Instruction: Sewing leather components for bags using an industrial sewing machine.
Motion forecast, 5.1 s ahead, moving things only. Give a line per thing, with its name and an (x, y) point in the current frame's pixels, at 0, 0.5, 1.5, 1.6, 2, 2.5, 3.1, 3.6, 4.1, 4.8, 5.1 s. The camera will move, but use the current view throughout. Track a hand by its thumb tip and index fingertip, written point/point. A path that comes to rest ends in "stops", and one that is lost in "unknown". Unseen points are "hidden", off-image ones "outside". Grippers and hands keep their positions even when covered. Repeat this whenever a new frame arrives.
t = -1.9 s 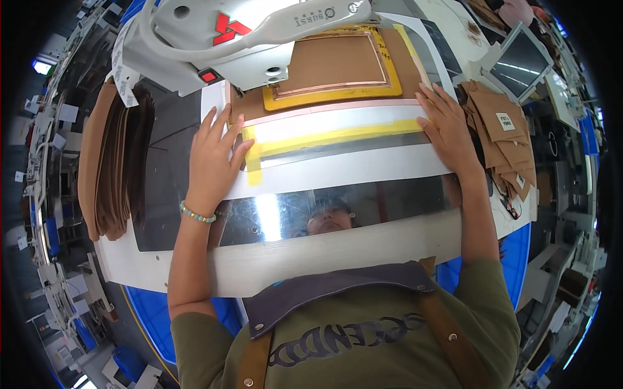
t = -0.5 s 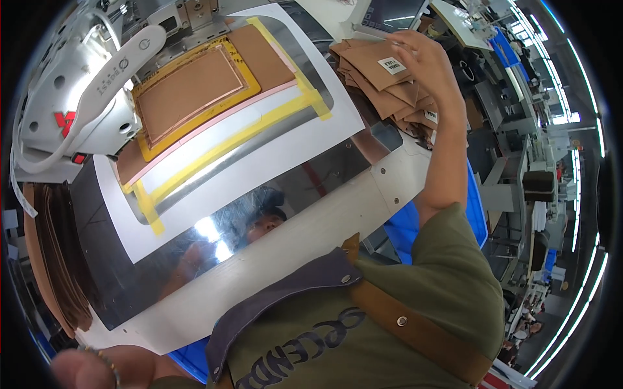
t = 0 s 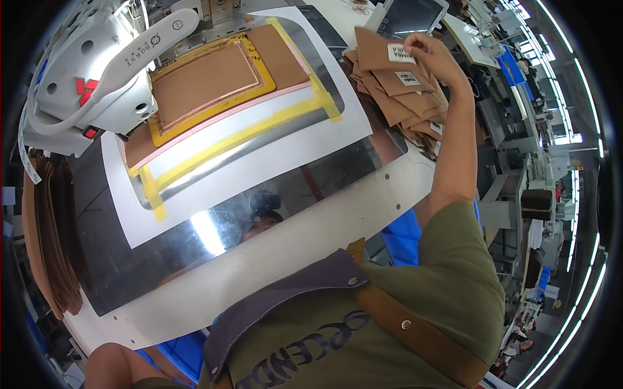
brown pocket piece with white label: (386, 52) (201, 81) (188, 96) (187, 96) (209, 75) (213, 67) (212, 73) (211, 72) (209, 70) (205, 97) (210, 106)
right hand: (404, 50)/(405, 50) (213, 67)/(208, 69) (198, 82)/(192, 83) (197, 82)/(191, 83) (187, 110)/(172, 112) (195, 111)/(173, 120) (181, 119)/(164, 126) (182, 120)/(167, 126) (182, 117)/(166, 123) (183, 106)/(167, 108) (188, 115)/(170, 120)

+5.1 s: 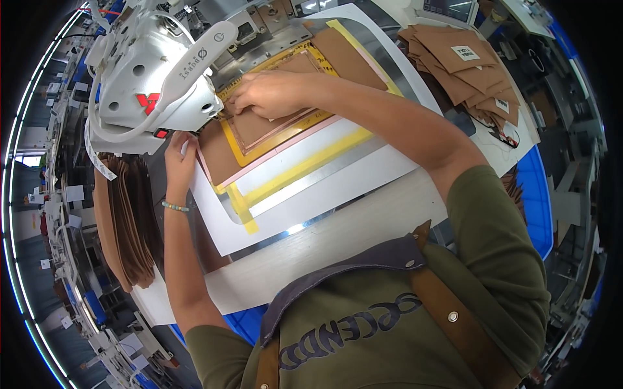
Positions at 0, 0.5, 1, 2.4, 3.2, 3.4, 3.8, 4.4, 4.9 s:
brown pocket piece with white label: (275, 97) (279, 117) (283, 112) (258, 121) (209, 154) (203, 159) (206, 165) (200, 163) (193, 158)
large brown bag panel: (350, 63) (350, 63) (293, 119) (266, 128) (218, 160) (211, 164) (208, 171) (198, 174) (189, 170)
left hand: (191, 142)/(193, 134) (210, 157)/(213, 146) (258, 153)/(260, 129) (269, 146)/(264, 121) (259, 145)/(251, 122) (250, 145)/(244, 123) (231, 156)/(228, 135) (245, 188)/(246, 158) (244, 185)/(246, 154)
right hand: (255, 108)/(238, 114) (272, 114)/(266, 117) (334, 91)/(314, 78) (308, 98)/(290, 92) (272, 119)/(254, 113) (267, 123)/(247, 118) (289, 132)/(272, 128) (279, 167)/(255, 165) (277, 164)/(255, 162)

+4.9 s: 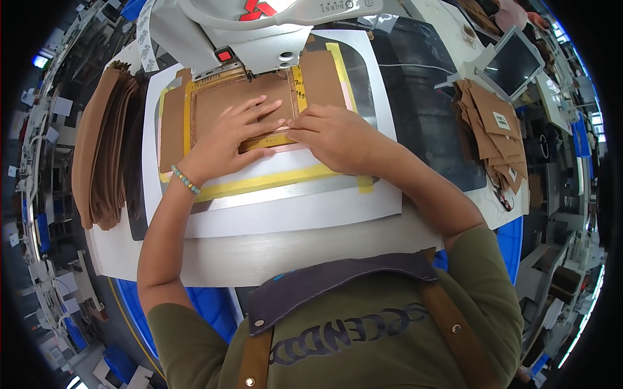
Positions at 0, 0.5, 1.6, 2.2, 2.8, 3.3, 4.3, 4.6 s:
brown pocket piece with white label: (238, 100) (231, 85) (237, 85) (237, 85) (237, 85) (255, 77) (138, 243) (149, 293)
large brown bag panel: (245, 107) (251, 89) (298, 76) (298, 76) (363, 61) (274, 74) (144, 231) (149, 282)
left hand: (268, 153)/(284, 122) (267, 128)/(281, 100) (169, 112)/(167, 96) (188, 106)/(185, 88) (248, 87)/(245, 83) (172, 114)/(179, 122) (119, 278)/(126, 284) (151, 324)/(151, 327)
right hand: (313, 146)/(292, 134) (310, 134)/(295, 119) (304, 129)/(300, 122) (336, 140)/(321, 124) (324, 145)/(310, 126) (331, 133)/(321, 120) (340, 116)/(341, 103) (342, 111)/(344, 100)

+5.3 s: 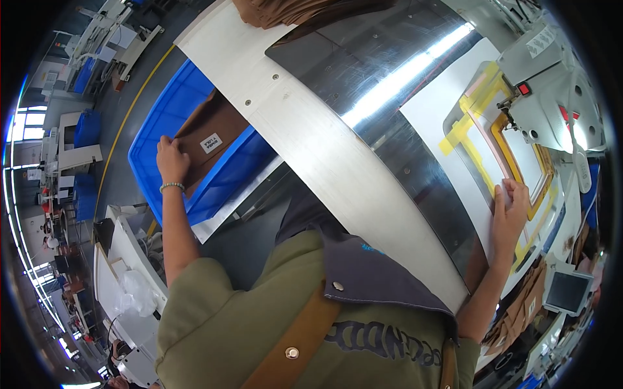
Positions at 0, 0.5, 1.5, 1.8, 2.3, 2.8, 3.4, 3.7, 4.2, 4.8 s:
left hand: (182, 156)/(179, 147) (205, 162)/(199, 163) (192, 162)/(190, 158) (178, 157)/(178, 163) (175, 147)/(175, 144) (177, 157)/(155, 158) (178, 63)/(175, 55) (443, 119)/(455, 110) (476, 159)/(481, 149) (477, 158)/(474, 152)

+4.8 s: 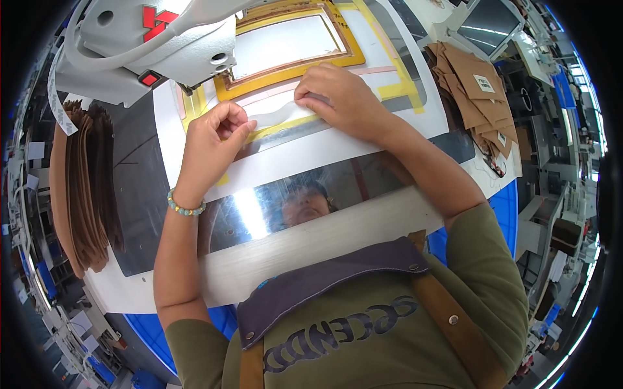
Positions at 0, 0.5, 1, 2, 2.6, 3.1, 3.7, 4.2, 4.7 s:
left hand: (252, 125)/(244, 128) (242, 121)/(238, 120) (238, 136)/(222, 108) (244, 133)/(222, 94) unknown
right hand: (301, 103)/(302, 97) (272, 101)/(265, 94) (267, 64)/(264, 66) (247, 74)/(244, 77) (333, 49)/(330, 50) (336, 52)/(334, 53) (342, 49)/(338, 57) (253, 66)/(244, 75) (316, 58)/(294, 52)

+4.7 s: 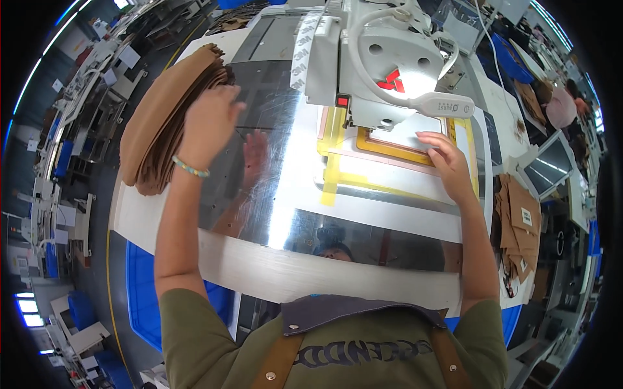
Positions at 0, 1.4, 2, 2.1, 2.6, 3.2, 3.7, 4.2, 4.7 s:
large brown bag panel: (173, 102) (276, 144) (288, 134) (313, 131) (420, 132) stops
left hand: (238, 110)/(235, 92) (267, 191)/(278, 173) (214, 179)/(218, 168) (236, 166)/(242, 154) (321, 147)/(336, 134) (326, 169)/(335, 144) (323, 163)/(333, 138) (318, 160)/(323, 138) (319, 155)/(324, 134)
right hand: (429, 153)/(417, 141) (359, 187)/(355, 178) (370, 169)/(370, 169) (395, 170)/(395, 169) (468, 184)/(468, 182) (459, 194)/(467, 175) (458, 193)/(465, 175) (460, 192)/(471, 175) (459, 193)/(468, 171)

